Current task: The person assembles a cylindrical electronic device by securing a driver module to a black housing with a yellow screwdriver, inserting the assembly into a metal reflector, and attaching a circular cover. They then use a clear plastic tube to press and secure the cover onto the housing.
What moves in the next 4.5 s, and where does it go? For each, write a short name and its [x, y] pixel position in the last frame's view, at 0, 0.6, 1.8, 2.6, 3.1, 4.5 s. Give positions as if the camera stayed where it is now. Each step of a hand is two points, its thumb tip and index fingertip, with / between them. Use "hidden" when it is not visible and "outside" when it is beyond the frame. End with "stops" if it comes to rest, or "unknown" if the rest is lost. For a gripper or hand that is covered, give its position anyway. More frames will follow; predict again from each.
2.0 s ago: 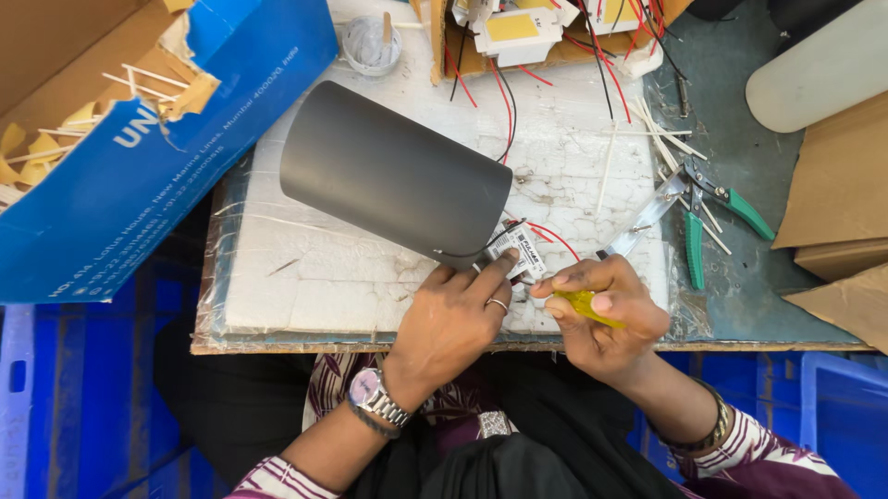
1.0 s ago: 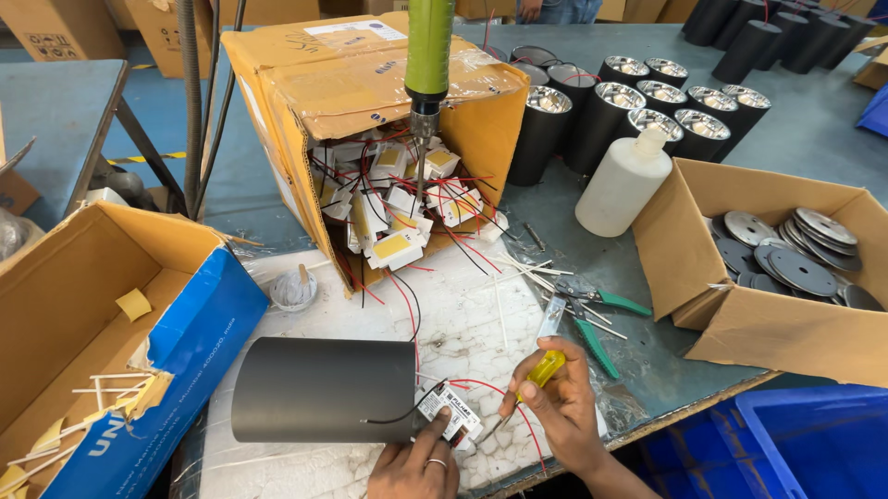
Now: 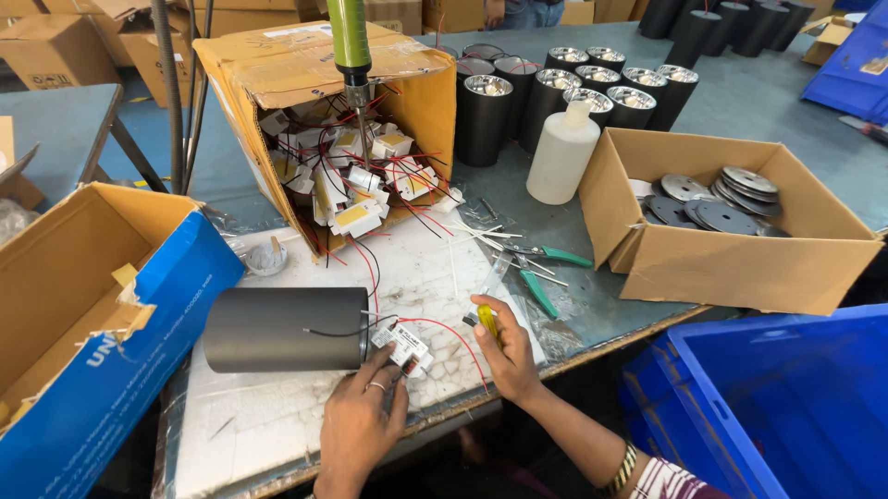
yellow-handled screwdriver: [488, 322] [482, 322] [486, 330] [497, 341] [436, 327] [544, 311]
white driver module with red and black wires: [404, 348] [407, 354] [402, 352] [402, 352] [402, 352] [422, 348]
left hand: [399, 385]/[395, 371] [403, 384]/[396, 374] [449, 456]/[424, 435] outside/[443, 482] [360, 438]/[358, 428] [403, 354]/[399, 313]
right hand: [478, 327]/[473, 299] [472, 328]/[469, 302] [478, 338]/[471, 309] [480, 350]/[482, 317] [404, 345]/[395, 318] [506, 306]/[509, 299]

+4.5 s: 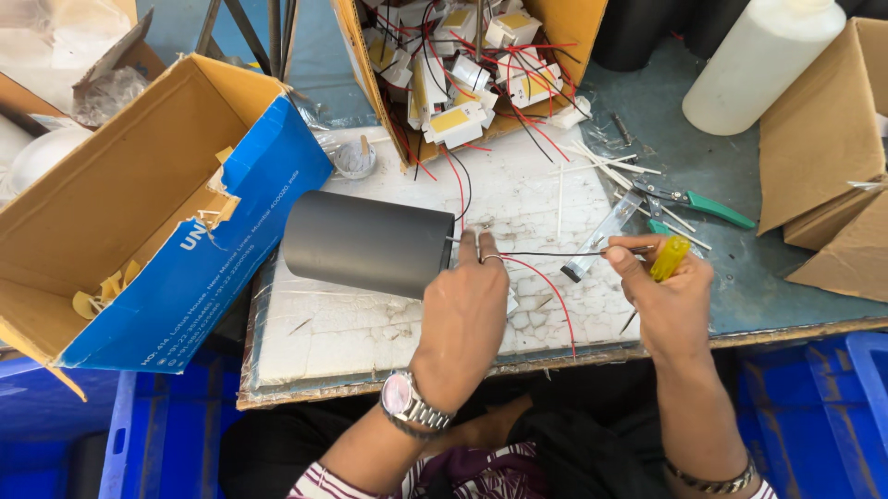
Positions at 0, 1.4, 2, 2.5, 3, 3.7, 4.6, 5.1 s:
yellow-handled screwdriver: [663, 268] [674, 250] [679, 368] [482, 313] [484, 316] [521, 316] [516, 341] [506, 334]
black cylindrical housing: [369, 245] [366, 284] [363, 303] [351, 305] [342, 306] [348, 299] [363, 299] [364, 295]
white driver module with red and black wires: [497, 284] [490, 293] [490, 293] [469, 281] [464, 308] [493, 300] [482, 321] [475, 314]
left hand: [475, 287]/[477, 239] [470, 334]/[465, 337] [470, 359]/[467, 362] [460, 378]/[445, 372] [461, 357]/[451, 362] [464, 362]/[457, 353] [469, 377]/[468, 371] [471, 385]/[468, 357]
right hand: [612, 253]/[617, 243] [638, 236]/[640, 233] [618, 325]/[621, 311] [481, 339]/[457, 280] [469, 322]/[461, 289] [511, 335]/[477, 274] [504, 362]/[484, 299] [495, 354]/[476, 299]

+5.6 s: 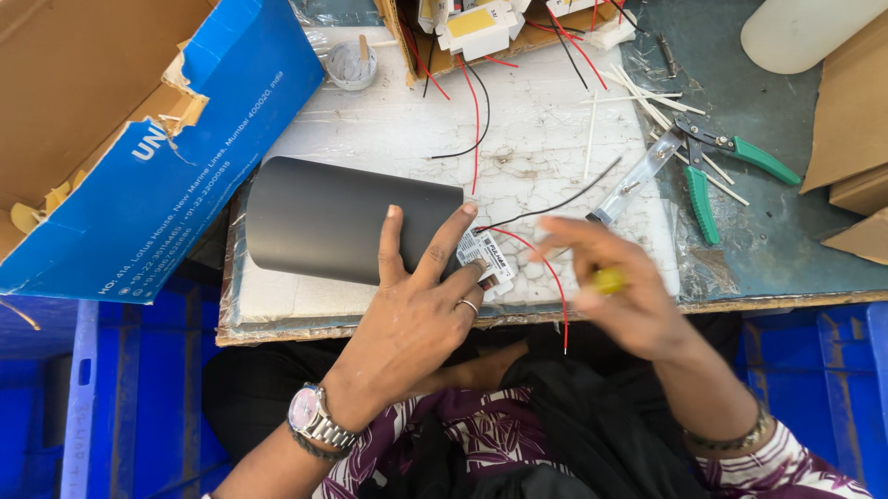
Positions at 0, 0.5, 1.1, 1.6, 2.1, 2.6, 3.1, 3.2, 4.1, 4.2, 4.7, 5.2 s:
yellow-handled screwdriver: [606, 281] [664, 231] [680, 259] [550, 272] [541, 275] [534, 279] [555, 272] [552, 272] [544, 295] [536, 289] [534, 279] [543, 261]
left hand: [463, 312]/[465, 298] [469, 311]/[471, 301] [466, 304]/[462, 304] [465, 304]/[464, 298] [463, 303]/[463, 300] [468, 303]/[458, 311] [469, 308]/[453, 311] [466, 305]/[452, 312] [468, 314]/[451, 310] [468, 316]/[457, 310] [469, 297]/[464, 294] [470, 298]/[465, 291]
right hand: [568, 305]/[547, 224] [697, 229]/[693, 177] [645, 274]/[722, 226] [530, 290]/[574, 248] [523, 292]/[556, 257] [526, 293]/[543, 264] [538, 285]/[579, 255] [537, 286]/[575, 257] [519, 305]/[511, 294] [518, 299]/[521, 279] [516, 293]/[551, 270] [519, 278]/[568, 236]

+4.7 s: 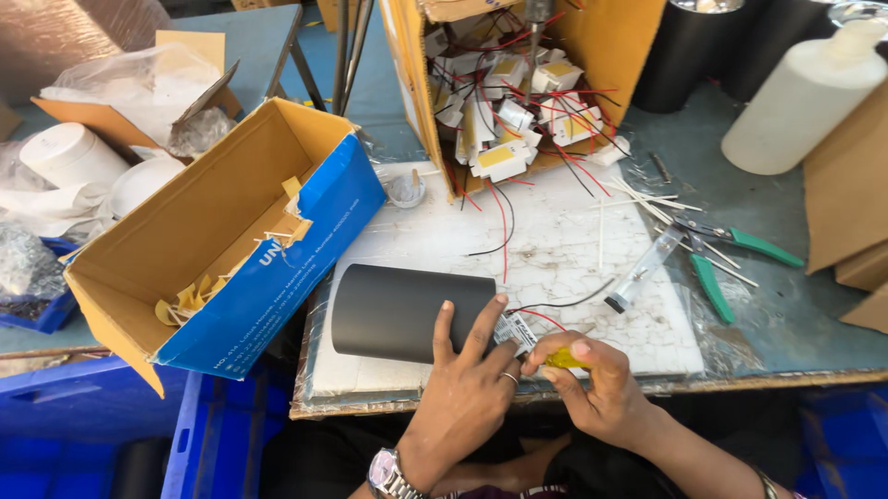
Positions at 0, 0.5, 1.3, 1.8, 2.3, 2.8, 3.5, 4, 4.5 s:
yellow-handled screwdriver: [562, 358] [574, 342] [579, 351] [582, 361] [593, 368] [752, 327] [677, 286] hidden hidden
black cylindrical housing: [413, 315] [414, 317] [407, 316] [414, 316] [413, 321] [415, 316] [415, 316] [419, 313] [416, 294]
white driver module with red and black wires: [516, 333] [518, 336] [511, 337] [517, 339] [521, 346] [524, 349] [515, 352] [523, 345] [537, 331]
left hand: [508, 380]/[503, 378] [509, 382]/[504, 376] [505, 383]/[493, 380] [506, 385]/[497, 383] [510, 388]/[500, 382] [491, 382]/[484, 369] [492, 385]/[476, 391] [495, 392]/[479, 400] [503, 357]/[485, 347]
right hand: [549, 374]/[574, 347] [551, 361]/[585, 318] [553, 369]/[590, 341] [561, 374]/[601, 348] [563, 383]/[613, 360] [707, 320]/[734, 310] [668, 294]/[639, 266] [520, 380]/[512, 313] [528, 354]/[528, 305]

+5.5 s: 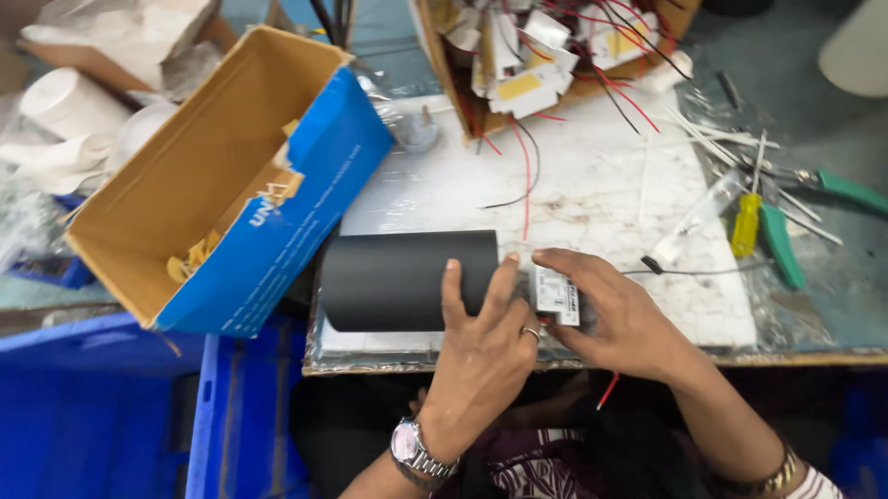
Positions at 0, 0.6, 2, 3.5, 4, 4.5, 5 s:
black cylindrical housing: [411, 280] [419, 277] [420, 268] [425, 266] [425, 265] [424, 273] [410, 272]
white driver module with red and black wires: [555, 295] [555, 292] [571, 279] [571, 279] [563, 286] stops
left hand: [525, 331]/[517, 334] [524, 329]/[521, 329] [552, 313]/[522, 340] [557, 327]/[529, 326] [545, 326]/[519, 339] [545, 337]/[524, 338] [550, 321]/[547, 302]
right hand: [556, 328]/[541, 254] [558, 323]/[531, 254] [581, 294]/[555, 244] [586, 299]/[557, 252] [575, 304]/[552, 265] [572, 312]/[546, 271] [571, 315]/[558, 247]

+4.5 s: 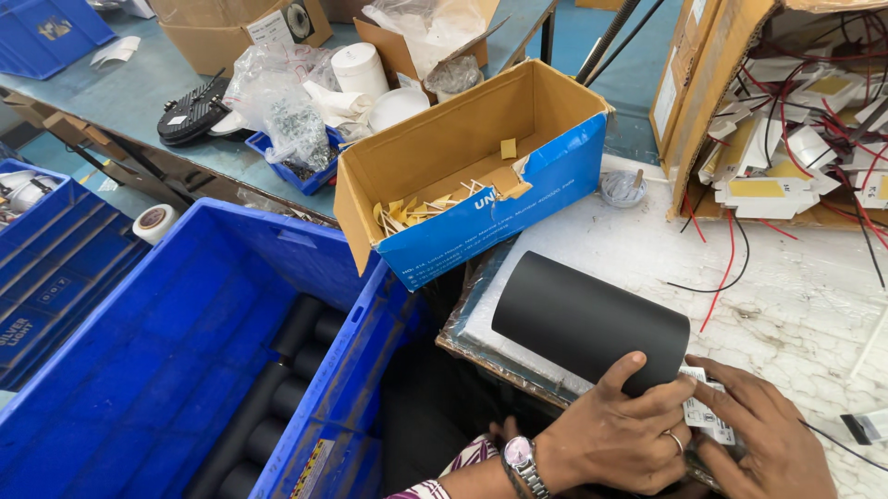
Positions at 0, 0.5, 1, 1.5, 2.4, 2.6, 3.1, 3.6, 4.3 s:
white driver module with red and black wires: [708, 412] [728, 412] [740, 399] [767, 377] [673, 413] stops
left hand: [685, 450]/[655, 437] [719, 438]/[724, 418] [736, 427]/[782, 396] [733, 429]/[788, 389] [674, 465]/[657, 397] [677, 467]/[672, 391] [680, 467]/[664, 401] [674, 470]/[666, 406] [678, 467]/[670, 411]
right hand: [701, 438]/[691, 383] [712, 443]/[733, 368] [841, 474]/[854, 450] [843, 480]/[867, 488] [708, 443]/[703, 418] [703, 437]/[700, 410] [708, 432]/[704, 405] [702, 436]/[694, 414] [705, 437]/[697, 416]

